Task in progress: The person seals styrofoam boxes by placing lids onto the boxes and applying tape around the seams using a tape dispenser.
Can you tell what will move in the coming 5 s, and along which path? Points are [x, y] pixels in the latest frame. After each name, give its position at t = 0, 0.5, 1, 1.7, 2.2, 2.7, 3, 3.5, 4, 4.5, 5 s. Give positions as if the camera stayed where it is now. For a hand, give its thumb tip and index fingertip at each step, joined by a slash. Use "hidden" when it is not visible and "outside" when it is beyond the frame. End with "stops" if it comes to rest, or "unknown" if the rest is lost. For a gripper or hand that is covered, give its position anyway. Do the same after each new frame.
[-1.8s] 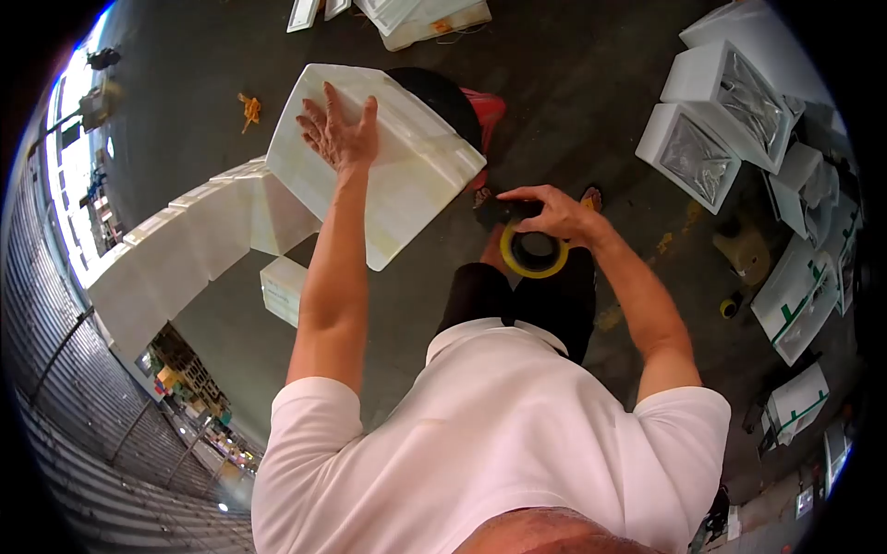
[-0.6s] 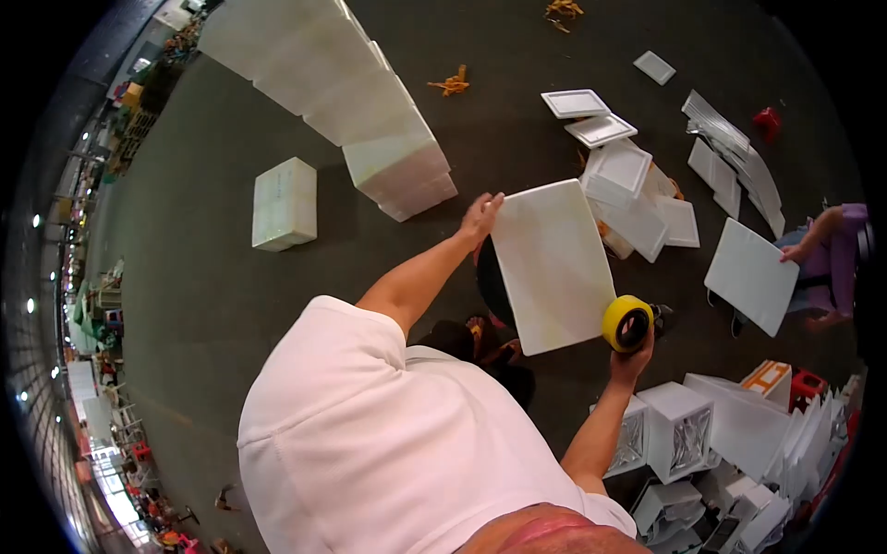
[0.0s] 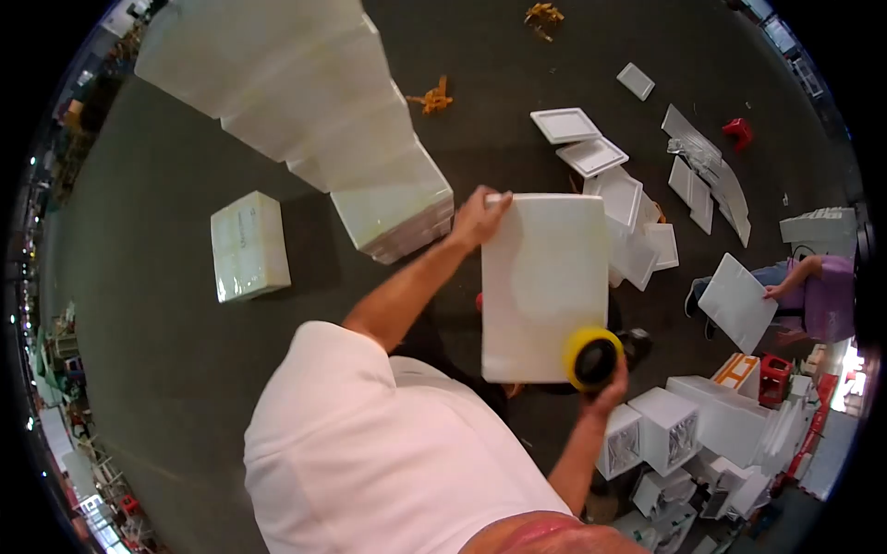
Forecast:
tape dispenser with yellow roll: [599, 357] [395, 240] [446, 166] [537, 468] outside outside [631, 540] [630, 476] [632, 484] [685, 439] [683, 413]
taped white styrofoam box: [545, 287] [396, 193] [384, 184] [405, 194] stops
foil-lined white styrofoam box: [618, 440] [618, 440] [618, 440] [618, 440] [618, 440] [618, 440] [618, 440] [615, 443] [619, 456] [638, 414] [604, 358]
left hand: [510, 198]/[496, 199] [431, 129]/[424, 111] [333, 196]/[341, 207] [452, 296]/[446, 277] [604, 404]/[594, 404] [679, 462]/[673, 460] [674, 448]/[670, 442] [624, 434]/[623, 422] [632, 443]/[631, 436] [620, 443]/[610, 437] [599, 394]/[582, 384]
right hand: [627, 358]/[613, 341] [422, 234]/[402, 224] [458, 153]/[452, 156] [542, 481]/[539, 472] outside outside [636, 547]/[629, 541] [637, 478]/[632, 474] [640, 486]/[633, 482] [697, 435]/[692, 425] [694, 407]/[687, 400]

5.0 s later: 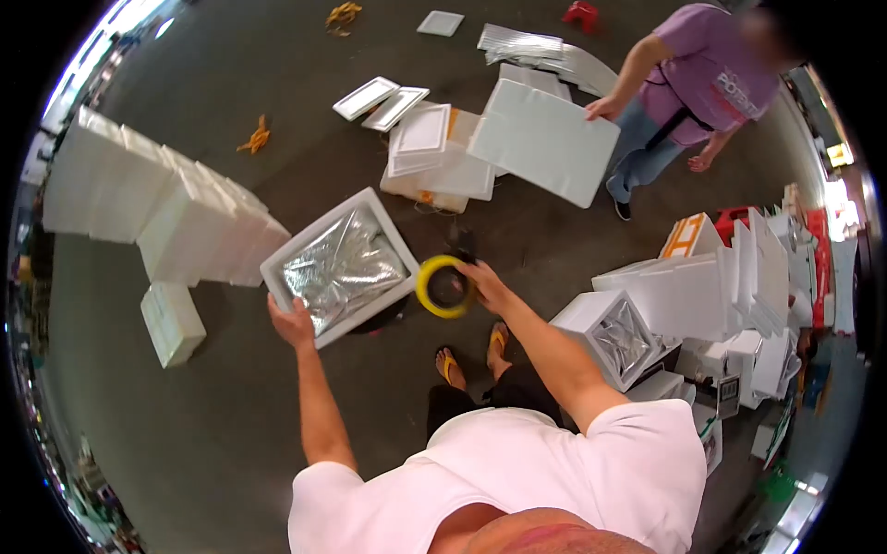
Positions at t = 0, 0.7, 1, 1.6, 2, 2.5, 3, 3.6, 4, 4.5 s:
tape dispenser with yellow roll: [446, 281] [629, 258] [457, 218] [379, 260] [386, 282] [397, 277] [390, 278] [479, 241] [611, 240] [787, 266]
white styrofoam lid: [543, 141] [498, 150] [338, 202] [308, 280] [322, 276] [345, 274] [323, 270] [328, 270] [335, 269] [338, 272]
left hand: [296, 297]/[272, 293] [429, 163]/[418, 159] [282, 246]/[275, 244] [303, 330]/[291, 330] [304, 323]/[284, 318] stops
right hand: [458, 264]/[449, 262] [649, 253]/[630, 242] [477, 202]/[468, 196] [377, 243]/[384, 237] [386, 268]/[395, 261] [399, 266]/[399, 265] [391, 267]/[412, 259] [497, 241]/[519, 228] [632, 237]/[648, 239] [780, 303]/[804, 303]

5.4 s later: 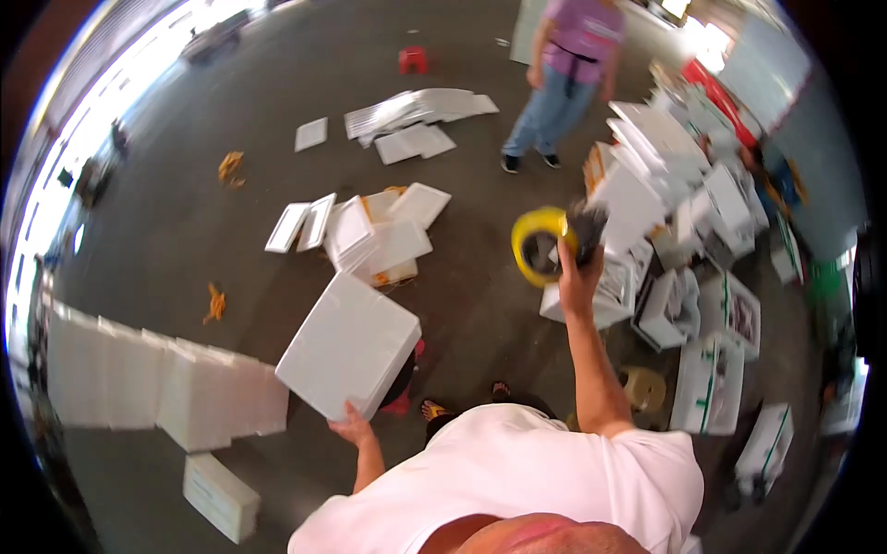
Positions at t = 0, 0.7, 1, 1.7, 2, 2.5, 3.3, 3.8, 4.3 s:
tape dispenser with yellow roll: [552, 244] [585, 351] [591, 377] [578, 148] [508, 209] [441, 291] [455, 291] [458, 291] [454, 255]
foil-lined white styrofoam box: [351, 349] [358, 348] [367, 352] [379, 336] [372, 334] [372, 322] [371, 316] [370, 317] [383, 299]
white styrofoam lid: [346, 345] [354, 345] [362, 349] [373, 332] [367, 330] [369, 319] [368, 313] [366, 315] [380, 297]
left hand: [350, 399]/[328, 411] [344, 400]/[316, 418] [402, 355]/[373, 324] [412, 338]/[401, 307] [410, 336]/[396, 307] [416, 326]/[403, 301] [414, 324]/[411, 295] [414, 315]/[404, 287] [420, 298]/[411, 275]
right hand: [568, 251]/[580, 231] [595, 420]/[605, 418] [592, 360]/[603, 362] [575, 154]/[605, 136] [514, 193]/[519, 180] [450, 273]/[437, 278] [463, 275]/[453, 278] [461, 273]/[451, 270] [451, 242]/[442, 226]

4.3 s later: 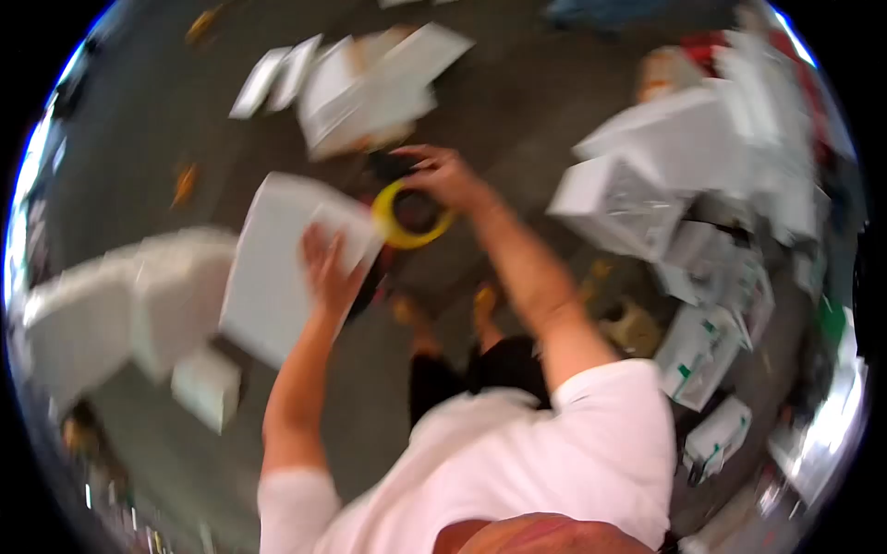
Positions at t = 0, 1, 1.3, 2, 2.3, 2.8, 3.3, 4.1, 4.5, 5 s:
tape dispenser with yellow roll: [410, 206] [407, 251] [356, 252] [411, 306] [350, 230] [370, 286] [399, 318] [433, 338] [423, 330] [408, 277]
foil-lined white styrofoam box: [302, 271] [294, 297] [287, 304] [288, 288] [283, 294] [272, 298] [274, 309] [297, 305] [303, 307] [307, 309]
white styrofoam lid: [298, 269] [286, 294] [278, 303] [281, 287] [272, 294] [266, 295] [266, 311] [290, 304] stops
left hand: [359, 259]/[343, 230] [350, 273]/[332, 247] [310, 225]/[283, 214] [292, 245]/[263, 236] [330, 281]/[308, 253] [284, 232]/[256, 228] [282, 273]/[256, 266] [313, 259]/[284, 244] [284, 237]/[257, 237] [339, 268]/[310, 236]
right hand: [405, 184]/[393, 153] [384, 238]/[370, 224] [344, 231]/[335, 213] [402, 292]/[380, 269] [335, 212]/[327, 198] [364, 268]/[351, 244] [387, 310]/[362, 291] [421, 329]/[401, 306] [405, 327]/[387, 305] [422, 258]/[430, 239]

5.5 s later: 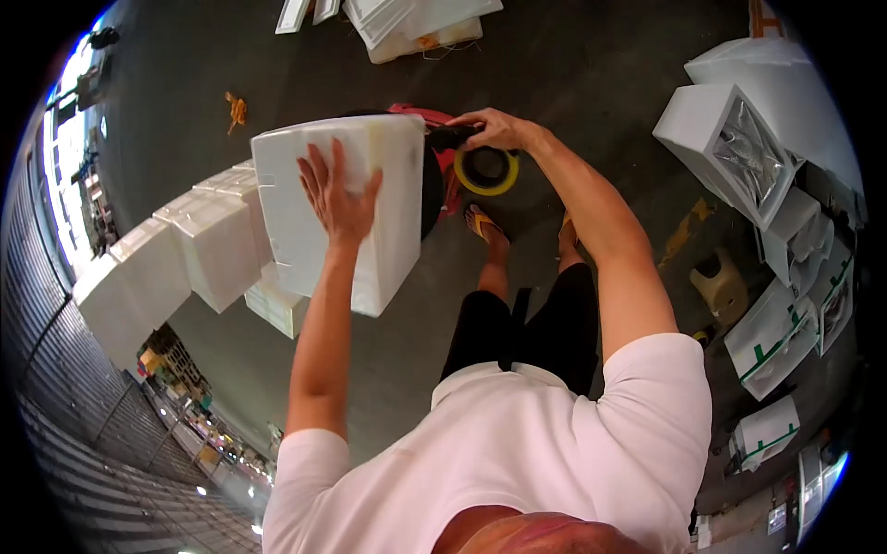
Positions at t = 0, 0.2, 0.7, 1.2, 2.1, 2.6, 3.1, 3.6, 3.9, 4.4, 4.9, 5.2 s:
tape dispenser with yellow roll: [481, 161] [497, 230] [479, 204] [454, 199] [495, 229] [445, 140] [342, 168] [329, 341] [355, 385] [504, 366] [605, 320] [608, 345]
foil-lined white styrofoam box: [342, 211] [345, 195] [336, 192] [325, 212] [334, 213] [340, 213] [331, 222] [270, 250] [286, 250] [292, 234] [287, 242] [287, 245]
white styrofoam lid: [317, 215] [319, 202] [303, 199] [295, 215] [309, 218] [317, 219] [334, 219] [301, 280] [294, 280] [322, 288] [333, 267] [334, 274]
left hand: [379, 174]/[337, 140] [314, 118]/[268, 128] [369, 166]/[321, 132] [340, 182]/[301, 153] unknown
right hand: [464, 148]/[447, 127] [484, 221]/[466, 194] [463, 192]/[447, 167] [438, 188]/[425, 168] [483, 216]/[465, 189] [462, 130]/[495, 119] [364, 155]/[340, 149] [333, 340]/[320, 322] [360, 386]/[343, 370] [535, 379]/[520, 346] [630, 325]/[624, 304] [626, 352]/[622, 346]

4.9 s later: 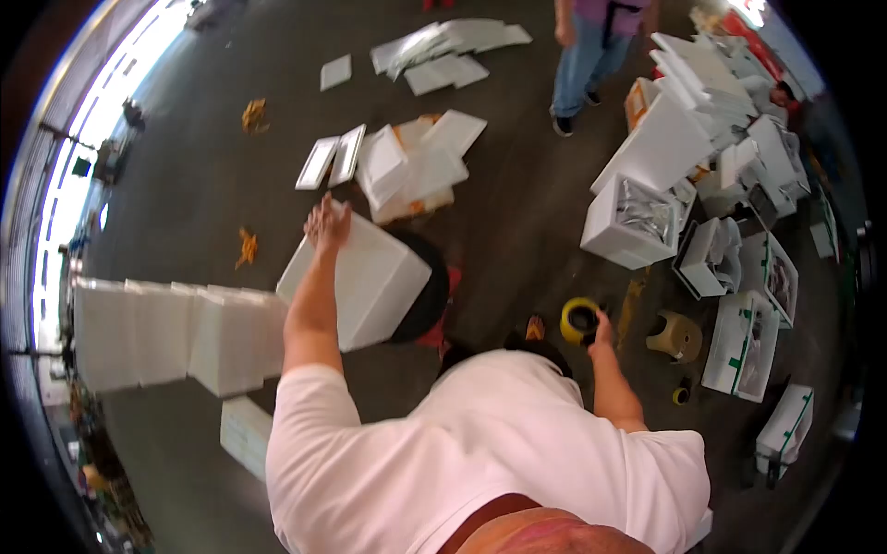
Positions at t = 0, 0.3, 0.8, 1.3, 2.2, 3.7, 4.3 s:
tape dispenser with yellow roll: [582, 321] [595, 364] [604, 345] [590, 331] [577, 316] [575, 313] [510, 272]
foil-lined white styrofoam box: [355, 277] [359, 274] [394, 276] [341, 276] [342, 279] [343, 279] [371, 259]
white styrofoam lid: [387, 302] [389, 304] [423, 305] [375, 314] [378, 316] [381, 313] [379, 299]
left hand: [347, 205]/[326, 192] [356, 202]/[331, 186] [316, 232]/[241, 254] [359, 247]/[330, 237] [361, 250]/[334, 239] [360, 249]/[336, 240] [379, 223]/[372, 195]
right hand: [598, 307]/[590, 309] [610, 355]/[606, 364] [623, 339]/[622, 358] [608, 318]/[603, 329] [592, 301]/[590, 315] [586, 294]/[576, 296] [521, 253]/[520, 245]

